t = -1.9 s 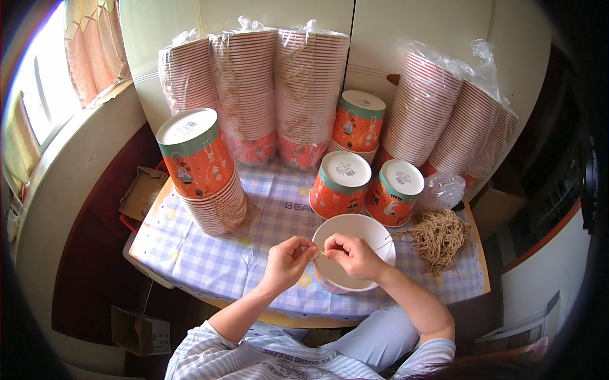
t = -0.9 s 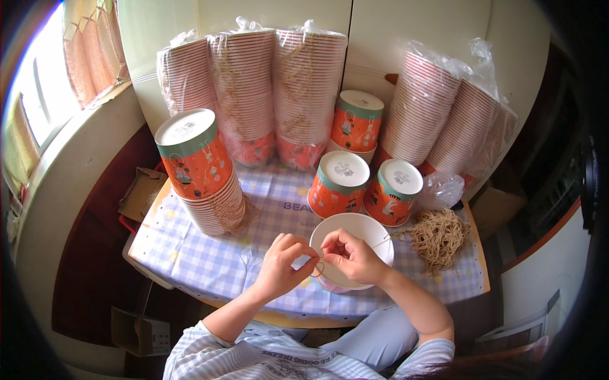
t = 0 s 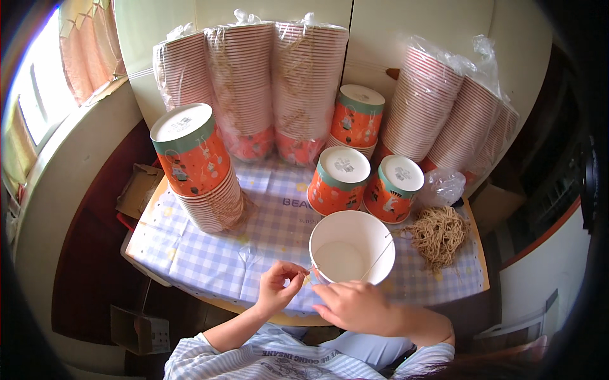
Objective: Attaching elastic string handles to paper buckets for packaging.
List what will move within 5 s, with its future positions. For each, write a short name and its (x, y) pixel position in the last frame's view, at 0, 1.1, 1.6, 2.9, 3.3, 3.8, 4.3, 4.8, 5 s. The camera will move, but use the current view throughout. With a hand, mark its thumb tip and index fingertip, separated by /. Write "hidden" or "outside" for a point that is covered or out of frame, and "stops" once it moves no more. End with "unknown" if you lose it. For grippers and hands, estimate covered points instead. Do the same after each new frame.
orange paper bucket with green band: (351, 251) (345, 236) (344, 235) (319, 229) (317, 230) (326, 228) stops
tan elastic string: (369, 270) (362, 261) (363, 260) (356, 253) (357, 255) (357, 259) (353, 259) stops
left hand: (301, 274)/(298, 272) (312, 276)/(317, 276) (309, 265)/(313, 265) (312, 277)/(314, 276) (310, 270)/(312, 276) (307, 262)/(310, 267) (311, 266)/(315, 268) (309, 263)/(312, 266) (307, 261)/(309, 265)
right hand: (317, 308)/(318, 288) (321, 296)/(321, 294) (327, 299)/(326, 298) (325, 289)/(334, 289) (328, 293)/(329, 292) (321, 296)/(327, 295) (319, 295)/(326, 294) stops

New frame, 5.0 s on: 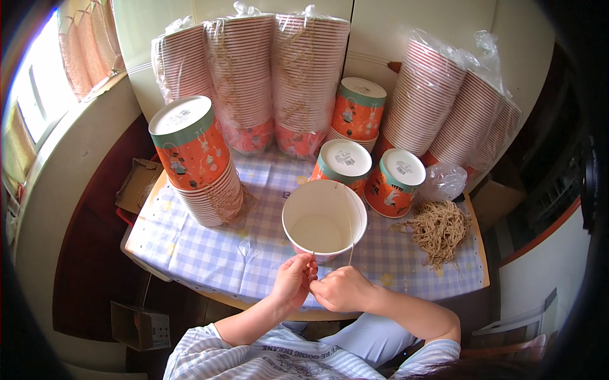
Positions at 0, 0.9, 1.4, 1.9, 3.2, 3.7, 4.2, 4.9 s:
orange paper bucket with green band: (324, 220) (296, 258) (208, 135) (186, 99) (188, 139) stops
orange paper bucket with green band: (342, 167) (342, 167) (342, 167) (342, 167) (342, 167) (342, 167) (338, 175) (329, 195)
tan elastic string: (351, 256) (340, 259) (187, 66) hidden hidden hidden hidden hidden
left hand: (307, 255)/(309, 259) (264, 241)/(267, 231) (153, 95)/(165, 88) (178, 142)/(151, 85) (189, 161)/(163, 128) (190, 164)/(162, 130) (205, 199)/(185, 181) (292, 202)/(292, 191)
right hand: (316, 292)/(325, 292) (343, 283)/(352, 261) (282, 108)/(294, 88) (227, 49)/(231, 49) (206, 151)/(222, 102) (219, 164)/(229, 130) (331, 186)/(335, 169) (362, 173)/(361, 174)

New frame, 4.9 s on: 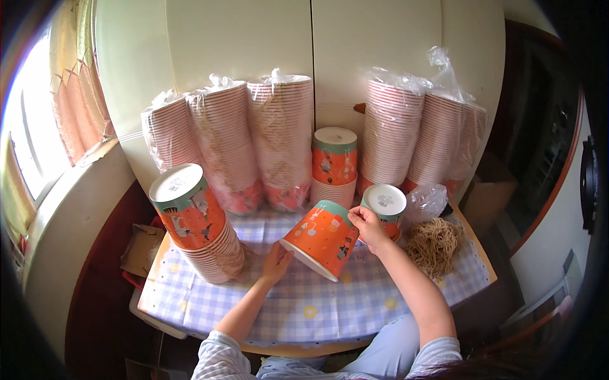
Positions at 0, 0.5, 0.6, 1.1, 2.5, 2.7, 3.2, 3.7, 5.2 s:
orange paper bucket with green band: (322, 239) (307, 246) (307, 245) (312, 246) (299, 235) (302, 242) stops
tan elastic string: hidden hidden hidden hidden hidden hidden (358, 246) (330, 253) (334, 251)
left hand: (290, 251)/(289, 241) (284, 256)/(284, 252) (284, 257)/(285, 252) (287, 263)/(283, 256) (277, 261)/(279, 263) (276, 261)/(277, 262) (280, 264)/(281, 261) (322, 257)/(326, 245) (327, 255)/(328, 250)
right hand: (349, 214)/(348, 215) (333, 277)/(337, 225) (333, 287)/(336, 227) (334, 279)/(339, 226) (397, 250)/(396, 252) (395, 250)/(395, 251) (361, 245)/(361, 243) (334, 256)/(333, 249) unknown

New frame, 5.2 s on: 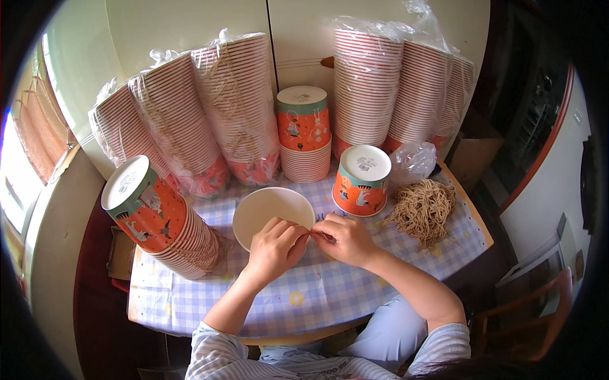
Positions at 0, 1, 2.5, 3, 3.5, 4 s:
orange paper bucket with green band: (273, 223) (289, 229) (286, 231) (274, 242) (274, 241) (269, 245)
tan elastic string: (311, 233) (320, 220) (326, 224) (313, 249) (315, 249) (307, 251)
left hand: (304, 238)/(304, 233) (296, 241)/(295, 236) (309, 256)/(303, 253) (308, 257)/(308, 257) (312, 259)/(308, 259) (297, 255)/(299, 252)

